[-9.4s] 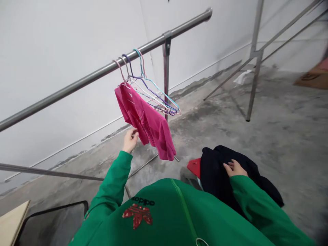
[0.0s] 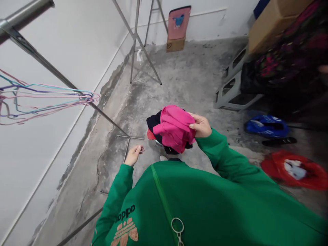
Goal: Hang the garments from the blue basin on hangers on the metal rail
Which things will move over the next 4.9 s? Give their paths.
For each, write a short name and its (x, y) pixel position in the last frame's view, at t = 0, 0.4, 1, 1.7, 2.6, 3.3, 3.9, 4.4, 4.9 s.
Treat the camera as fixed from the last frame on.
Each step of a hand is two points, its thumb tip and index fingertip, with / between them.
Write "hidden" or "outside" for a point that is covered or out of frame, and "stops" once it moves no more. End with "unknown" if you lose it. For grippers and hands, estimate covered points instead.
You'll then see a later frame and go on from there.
bright pink shirt: (175, 128) (150, 174) (74, 196) (96, 179) outside outside outside outside outside
pink wire hanger: hidden hidden hidden hidden hidden hidden (38, 119) (12, 113) (92, 152)
left hand: (143, 144)/(145, 147) (154, 142)/(156, 141) (25, 212)/(37, 183) (37, 207)/(36, 197) outside outside outside outside outside
right hand: (187, 125)/(184, 118) (154, 234)/(141, 213) (133, 163)/(122, 134) (21, 180)/(41, 165) (62, 234)/(61, 211) (42, 188)/(46, 174) (39, 119)/(46, 116) (14, 105)/(27, 100) (89, 147)/(92, 141)

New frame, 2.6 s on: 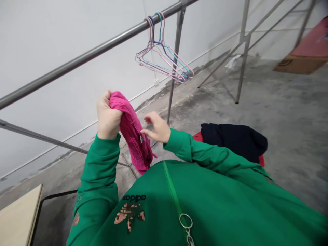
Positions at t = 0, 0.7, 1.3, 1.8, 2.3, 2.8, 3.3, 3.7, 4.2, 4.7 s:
bright pink shirt: (132, 133) (149, 136) (139, 132) (123, 133) (121, 128) (128, 116) (141, 125) (143, 122) (149, 120) (134, 125)
pink wire hanger: hidden hidden (152, 66) (152, 52) (169, 104) (139, 133) (146, 110) (158, 98) (152, 99) (155, 88)
left hand: (124, 102)/(118, 100) (126, 122)/(119, 124) (128, 110)/(119, 113) (109, 107)/(100, 107) (107, 102)/(104, 97) (120, 93)/(121, 90) (102, 118)/(103, 117) (108, 122)/(106, 122) (140, 102)/(137, 99) (128, 93)/(128, 92)
right hand: (139, 132)/(141, 122) (148, 99)/(149, 95) (154, 65)/(156, 66) (160, 45)/(162, 47) (175, 97)/(173, 97) (144, 122)/(145, 127) (143, 101)/(147, 104) (146, 95)/(152, 96) (137, 94)/(143, 97) (157, 124)/(154, 117)

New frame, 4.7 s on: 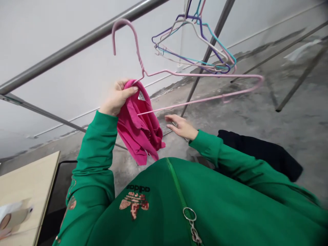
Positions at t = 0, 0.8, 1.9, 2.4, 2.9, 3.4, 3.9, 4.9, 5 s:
bright pink shirt: (138, 126) (150, 115) (143, 124) (153, 131) (153, 125) (154, 119) (157, 124) (162, 120) (164, 123)
pink wire hanger: (172, 87) (129, 108) (131, 112) (140, 116) (151, 107) (156, 97) (154, 99) (153, 104) (154, 105)
left hand: (138, 89)/(138, 87) (114, 107)/(117, 99) (120, 108)/(124, 102) (128, 112)/(129, 103) (125, 111)/(123, 107) (111, 118)/(114, 117) (122, 112)/(122, 109) (119, 118)/(121, 117) (120, 120)/(123, 118)
right hand: (166, 127)/(164, 118) (180, 86)/(179, 82) (169, 102)/(167, 103) (155, 104)/(157, 104) (168, 98)/(166, 99) (177, 90)/(177, 94) (174, 91)/(173, 95) (186, 94)/(183, 98) (184, 94)/(183, 100)

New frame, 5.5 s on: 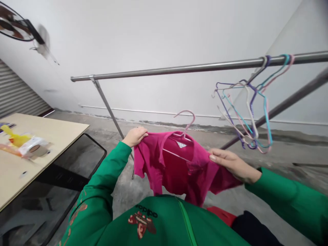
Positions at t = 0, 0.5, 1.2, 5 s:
bright pink shirt: (179, 164) (145, 143) (110, 124) (125, 119)
pink wire hanger: (180, 145) (134, 114) (111, 94) hidden
left hand: (146, 135)/(146, 134) (130, 157)/(132, 159) (119, 169)/(120, 172) (231, 213)/(227, 207)
right hand: (208, 156)/(208, 161) (148, 122)/(151, 124) (116, 104)/(116, 106) unknown

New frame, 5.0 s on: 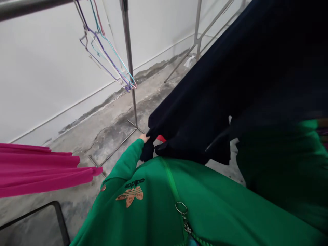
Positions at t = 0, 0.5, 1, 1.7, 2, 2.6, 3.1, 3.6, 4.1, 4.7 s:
dark navy jacket: (220, 96) (174, 101) (112, 107) (123, 147) (113, 144) (109, 145) (108, 169) (100, 163) (105, 152) (110, 153)
white wire hanger: (102, 55) (102, 55) (102, 55) (102, 55) (102, 55) (102, 55) (96, 55) (90, 39) (124, 109) (117, 145)

